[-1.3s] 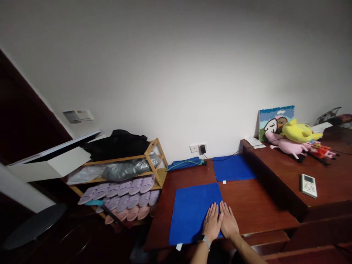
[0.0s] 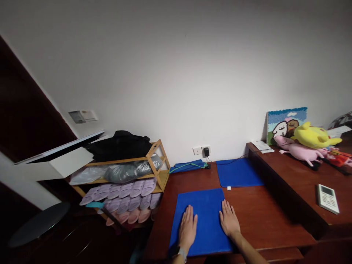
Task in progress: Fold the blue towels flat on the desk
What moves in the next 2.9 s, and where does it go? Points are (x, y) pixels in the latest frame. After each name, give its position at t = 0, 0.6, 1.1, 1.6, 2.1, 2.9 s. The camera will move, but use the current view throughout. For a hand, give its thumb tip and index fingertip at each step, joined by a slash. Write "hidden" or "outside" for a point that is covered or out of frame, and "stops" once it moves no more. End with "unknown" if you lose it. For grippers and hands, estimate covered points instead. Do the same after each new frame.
left hand: (195, 216)/(193, 205) (187, 217)/(182, 208) (181, 219)/(177, 209) (198, 211)/(194, 200) (203, 205)/(199, 197) (184, 207)/(178, 200)
right hand: (220, 211)/(222, 202) (220, 211)/(223, 202) (218, 202)/(220, 194) (218, 201)/(220, 194) (218, 201)/(220, 193) (216, 195)/(218, 187)

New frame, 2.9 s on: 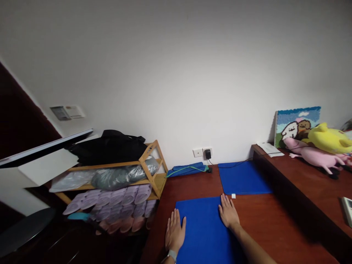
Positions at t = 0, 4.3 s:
small blue towel with white tag: (205, 230) outside
left hand: (183, 218)/(176, 210) outside
right hand: (219, 204)/(221, 195) (266, 261)/(247, 246)

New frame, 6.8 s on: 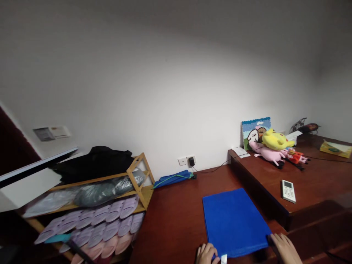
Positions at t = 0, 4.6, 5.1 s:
small blue towel with white tag: (234, 221) (223, 180) (223, 180)
large blue towel with green trim: (174, 179) (198, 235) outside
left hand: (216, 258)/(216, 258) (55, 257)/outside (120, 228)/(116, 229)

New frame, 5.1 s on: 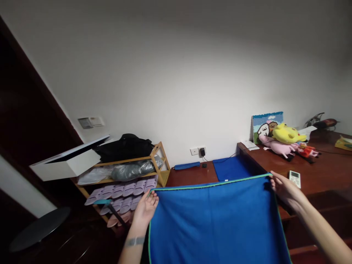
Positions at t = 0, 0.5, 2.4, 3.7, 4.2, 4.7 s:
large blue towel with green trim: (216, 224) (207, 163) (210, 211) stops
left hand: (151, 192)/(150, 192) (152, 166)/(153, 167) (173, 223)/(173, 224) (212, 185)/(210, 179) (180, 192)/(177, 187) (205, 188)/(204, 180)
right hand: (269, 173)/(271, 173) (256, 146)/(261, 151) (247, 201)/(247, 201) (232, 182)/(233, 177) stops

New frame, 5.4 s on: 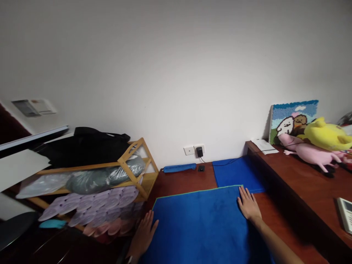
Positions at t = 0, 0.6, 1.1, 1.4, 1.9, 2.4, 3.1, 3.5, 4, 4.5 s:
left hand: (157, 223)/(155, 212) (159, 241)/(158, 224) (237, 220)/(233, 205) (193, 224)/(189, 210) (160, 236)/(157, 222) (229, 248)/(225, 226) outside/(162, 247) outside/(235, 258) outside outside
right hand: (239, 198)/(239, 188) (242, 214)/(242, 202) (244, 216)/(243, 203) (244, 216)/(244, 203) (246, 217)/(245, 205) (252, 237)/(251, 220) (252, 257)/(248, 234) outside/(233, 253) outside/(263, 248) outside/(263, 246)

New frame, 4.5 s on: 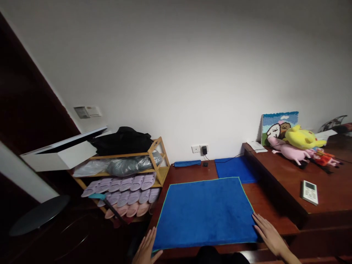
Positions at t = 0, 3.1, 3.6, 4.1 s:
large blue towel with green trim: (206, 211) (190, 209) (188, 216) (187, 215)
right hand: (254, 227)/(251, 216) (183, 168)/(180, 168) (173, 182)/(171, 183) (181, 179)/(180, 179)

